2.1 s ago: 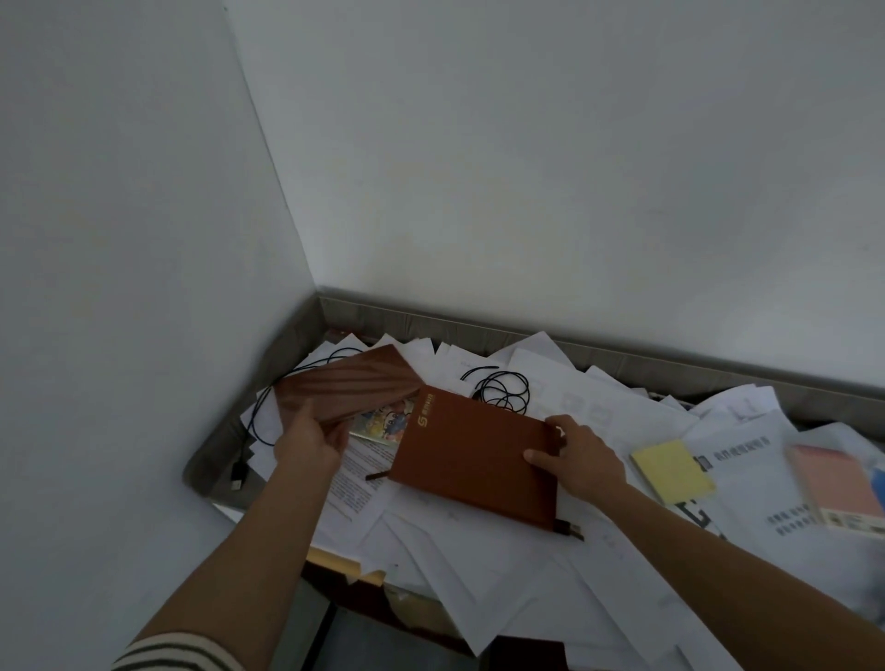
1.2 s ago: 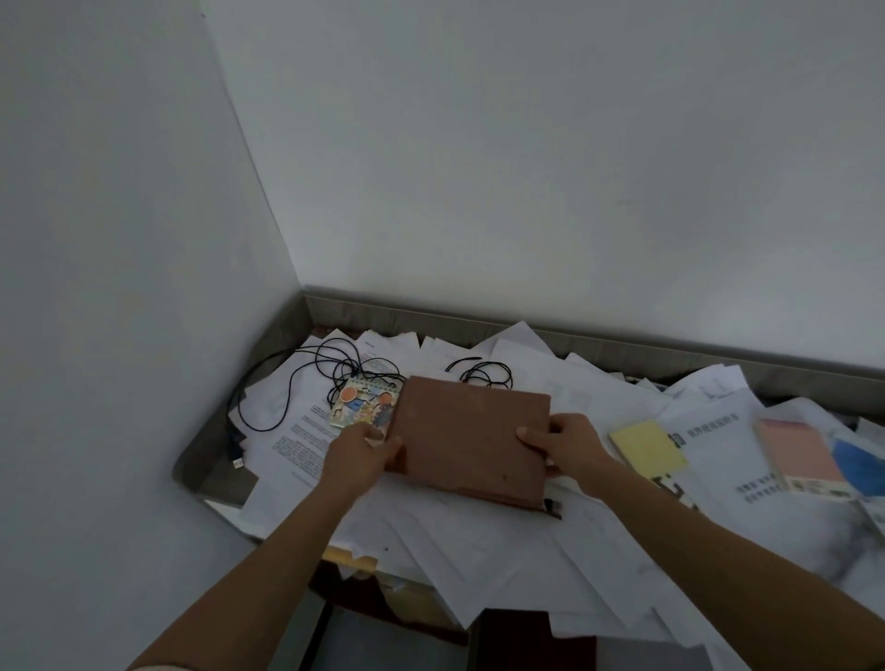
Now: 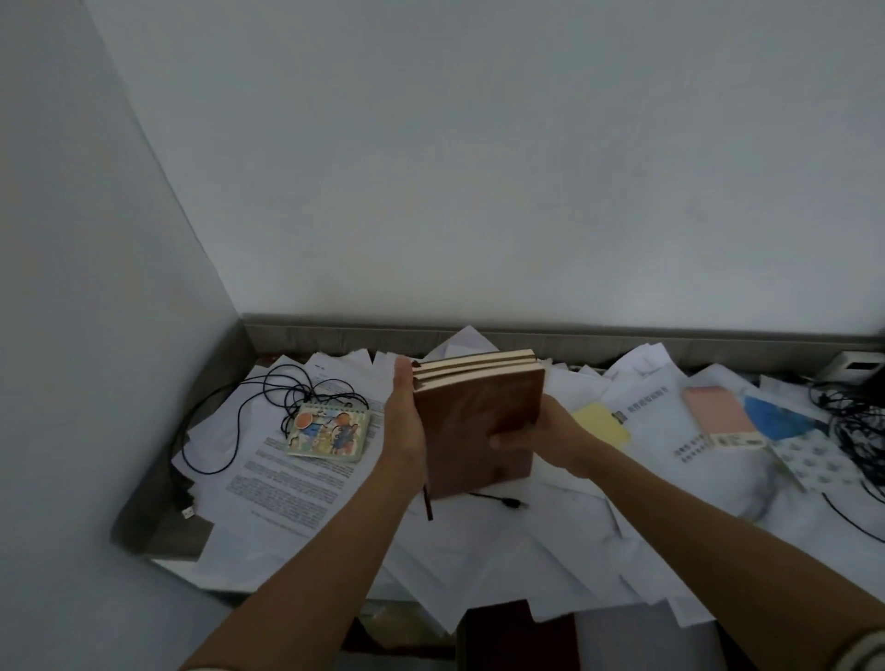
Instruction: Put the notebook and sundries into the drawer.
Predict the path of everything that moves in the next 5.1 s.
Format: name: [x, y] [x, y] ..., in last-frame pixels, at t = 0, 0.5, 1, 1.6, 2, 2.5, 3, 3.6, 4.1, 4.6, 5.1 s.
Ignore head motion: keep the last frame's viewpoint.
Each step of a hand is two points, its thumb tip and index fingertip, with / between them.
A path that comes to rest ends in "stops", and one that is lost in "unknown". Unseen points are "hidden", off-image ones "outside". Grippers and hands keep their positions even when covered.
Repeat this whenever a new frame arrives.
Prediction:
brown notebook in glossy wrap: [477, 429] [544, 529] outside [531, 669] [511, 662] stops
brown notebook with gold logo: [474, 371] [472, 546] outside hidden hidden hidden hidden hidden hidden hidden hidden
white-fronted desk drawer: [588, 639] [588, 639] outside outside outside outside outside stops
yellow sticky note pad: [600, 425] [600, 425] [600, 425] [600, 425] [600, 425] [600, 425] [600, 425] [578, 429] [594, 433] [765, 516] outside
black USB cable: [506, 501] [506, 501] [506, 501] [506, 501] [506, 501] [506, 501] [506, 501] [454, 399] [523, 374] [608, 480] [589, 473]
left hand: [407, 356]/[448, 368] [445, 408]/[488, 444] outside outside outside outside [514, 506]/[503, 509] [452, 426]/[447, 413] [504, 357]/[508, 364] [610, 483]/[598, 470] [596, 533]/[561, 478]
right hand: [491, 444]/[487, 406] [551, 507]/[543, 477] outside [545, 646]/[544, 624] [525, 642]/[532, 608] outside/[636, 653] [648, 480]/[646, 466] [568, 433]/[577, 409] [586, 447]/[594, 405] [807, 499]/[741, 485] outside/[666, 640]

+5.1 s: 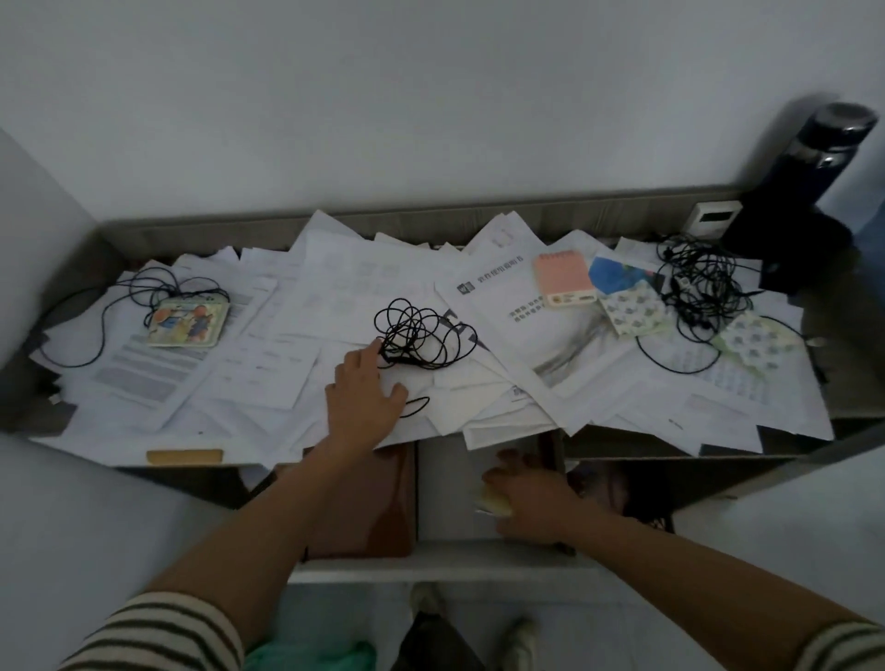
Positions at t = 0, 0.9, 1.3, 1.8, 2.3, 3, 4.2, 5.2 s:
yellow sticky note pad: [495, 499] [525, 504] stops
black USB cable: [419, 338] [431, 346] [469, 497] [472, 487] stops
small pink spiral notepad: [564, 278] [564, 278] [564, 278] [564, 278] [564, 278] [563, 277] [609, 355] [592, 355]
white patterned memo pad: [635, 310] [635, 310] [635, 310] [635, 310] [620, 312] [654, 332] [611, 330] [594, 327]
white and green patterned memo pad: [759, 340] [759, 340] [759, 340] [759, 340] [759, 340] [759, 340] [759, 340] [684, 287]
left hand: [400, 382]/[376, 340] [432, 371]/[403, 339] [463, 518]/[464, 500] [463, 475]/[461, 441] [506, 420]/[493, 410] [559, 272]/[539, 262] [606, 323]/[597, 312] [591, 316]/[600, 310]
right hand: [499, 526]/[483, 470] [515, 408]/[505, 404] [569, 362]/[563, 360] [566, 371]/[561, 370] [622, 299]/[630, 288] [660, 323]/[667, 314] [675, 298]/[674, 291] [715, 267]/[705, 250]

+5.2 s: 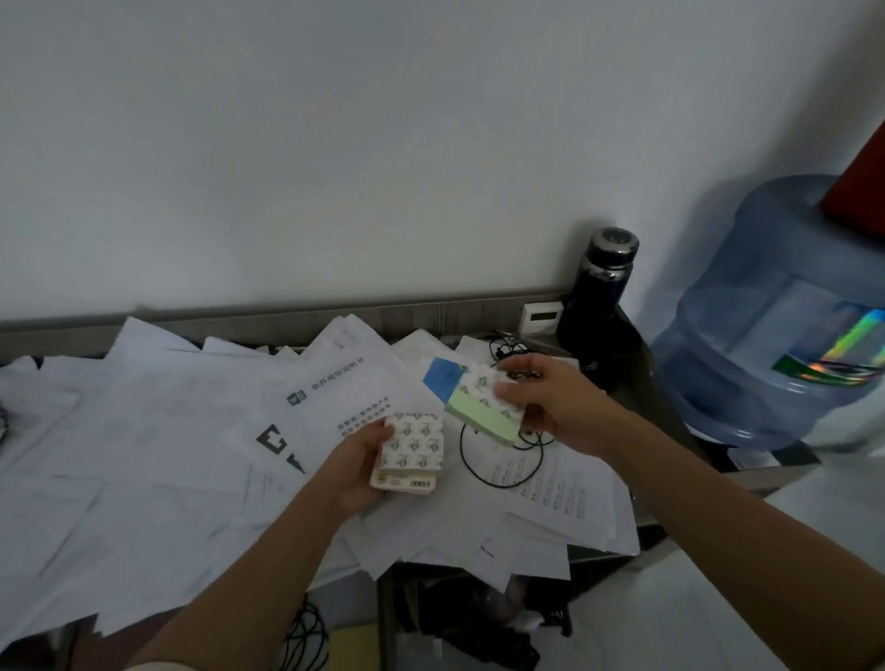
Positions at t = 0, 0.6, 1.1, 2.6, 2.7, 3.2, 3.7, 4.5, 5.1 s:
small pink spiral notepad: [402, 479] [257, 547] outside hidden hidden outside hidden hidden hidden
white patterned memo pad: [412, 443] [270, 525] outside hidden hidden hidden hidden hidden hidden
white and green patterned memo pad: [488, 401] [281, 474] outside hidden hidden hidden hidden hidden hidden
cartoon-cover spiral notebook: outside outside outside outside outside outside [326, 658] outside [345, 668]
left hand: [398, 436]/[413, 427] [227, 469]/[276, 464] outside outside outside outside/[155, 669] outside/[325, 650] outside [293, 501]/[276, 472]
right hand: [492, 392]/[492, 371] [300, 491]/[309, 466] [27, 516]/[51, 511] outside outside [212, 497]/[220, 495] [383, 603]/[385, 614] [386, 653]/[397, 667] [483, 422]/[522, 355]

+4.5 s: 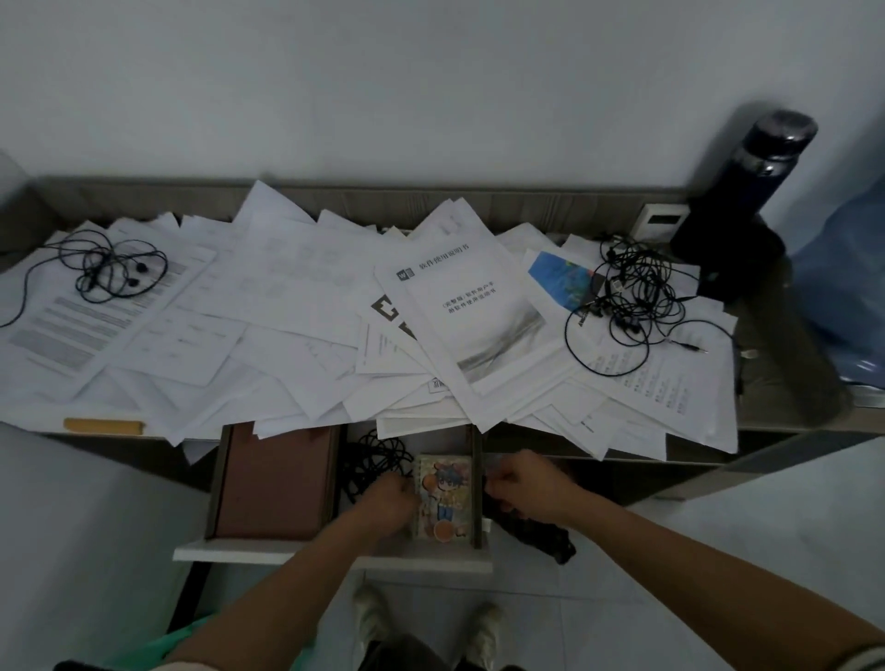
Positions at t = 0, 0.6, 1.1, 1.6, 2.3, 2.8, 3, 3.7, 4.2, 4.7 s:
tangled bundle of black cables: [636, 291] [619, 284] [609, 282] [519, 209] [392, 471] [378, 471] stops
black wired earphones: [105, 267] [105, 267] [105, 267] [105, 267] [105, 267] [105, 267] [105, 267] [105, 267] [107, 262] [94, 237]
left hand: [416, 502]/[413, 512] [412, 354]/[394, 331] [399, 364]/[382, 330] [321, 361]/[313, 342] [269, 378]/[262, 344] [269, 378]/[263, 343] [266, 380]/[266, 343] [105, 300]/[60, 273] [108, 262]/[113, 248] [97, 222]/[94, 209]
right hand: [487, 487]/[494, 501] [594, 311]/[646, 249] [622, 264]/[630, 243] [489, 204]/[488, 171] [387, 482]/[394, 457] [363, 460]/[368, 441] [327, 410]/[333, 404] [220, 314]/[244, 287] [232, 319]/[251, 293] [229, 317]/[250, 290]

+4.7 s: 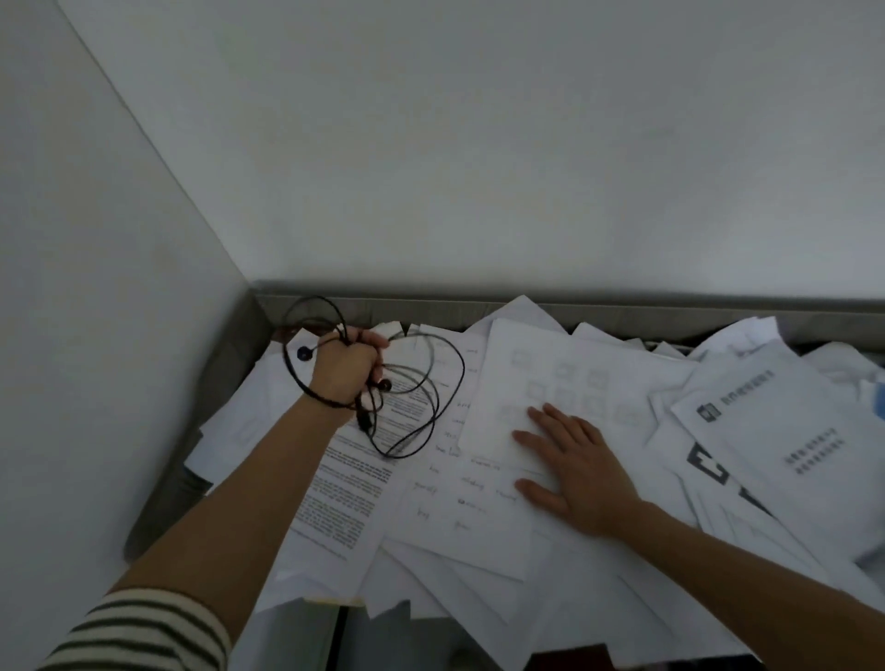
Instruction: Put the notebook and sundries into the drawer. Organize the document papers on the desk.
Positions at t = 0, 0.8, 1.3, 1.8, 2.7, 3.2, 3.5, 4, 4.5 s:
white-fronted desk drawer: [588, 661] [588, 661] [588, 661] [588, 661] [588, 661] outside outside outside [701, 651]
black wired earphones: [376, 383] [411, 438] outside outside outside hidden hidden hidden hidden
left hand: [370, 361]/[382, 352] [395, 440]/[399, 431] outside outside/[744, 638] outside/[711, 668] outside outside outside/[640, 618] [609, 653]/[616, 591]
right hand: [520, 477]/[517, 431] [544, 463]/[541, 419] [822, 657]/[808, 641] outside outside outside outside outside/[867, 639] outside/[825, 587]

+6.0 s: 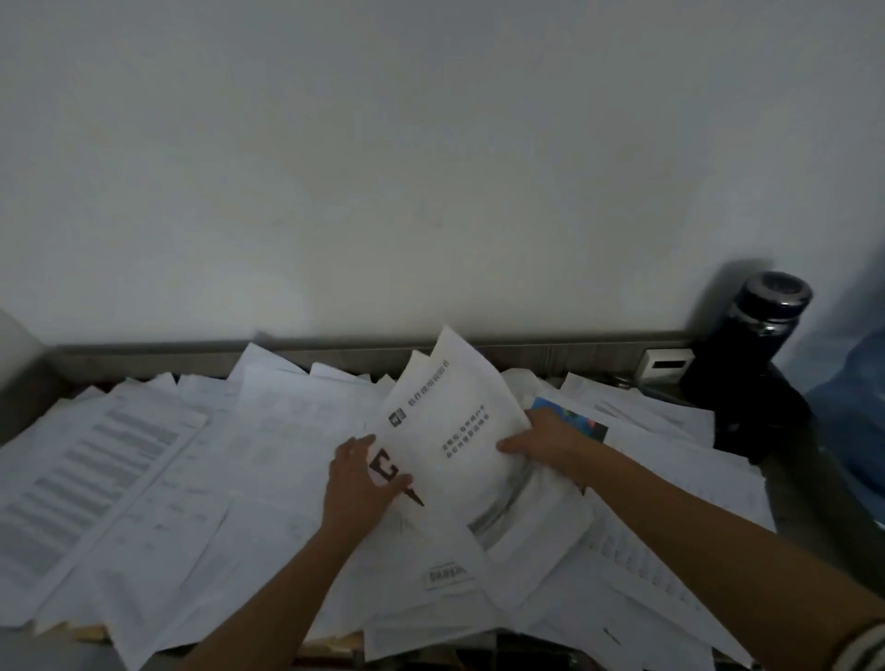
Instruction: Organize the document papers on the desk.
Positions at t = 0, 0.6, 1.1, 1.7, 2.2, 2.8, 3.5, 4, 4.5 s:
white manual papers with gray swoosh cover: [467, 450] [522, 508] [479, 523] [483, 520] [453, 518] [461, 512] [450, 642] [430, 644] [440, 633]
papers with blue ocean picture: [650, 477] [650, 477] [641, 512] [602, 359] [566, 467] [594, 335] [433, 501] [430, 497] [395, 508]
white printed text sheet: hidden hidden hidden [632, 562] [621, 622] [600, 552] [613, 607] [570, 556] [542, 450]
left hand: [414, 471]/[370, 432] [471, 487]/[461, 464] [421, 497]/[419, 481] [419, 497]/[420, 481] [417, 498]/[420, 481] [414, 497]/[417, 482] [393, 489]/[392, 484] [393, 489]/[392, 485] [352, 496]/[345, 498]
right hand: [495, 444]/[502, 429] [553, 491]/[556, 483] [619, 473]/[632, 434] [650, 320]/[639, 318] [589, 432]/[591, 425] [631, 314]/[629, 312] [538, 407]/[563, 387] [583, 390]/[591, 403] [584, 358]/[601, 394]

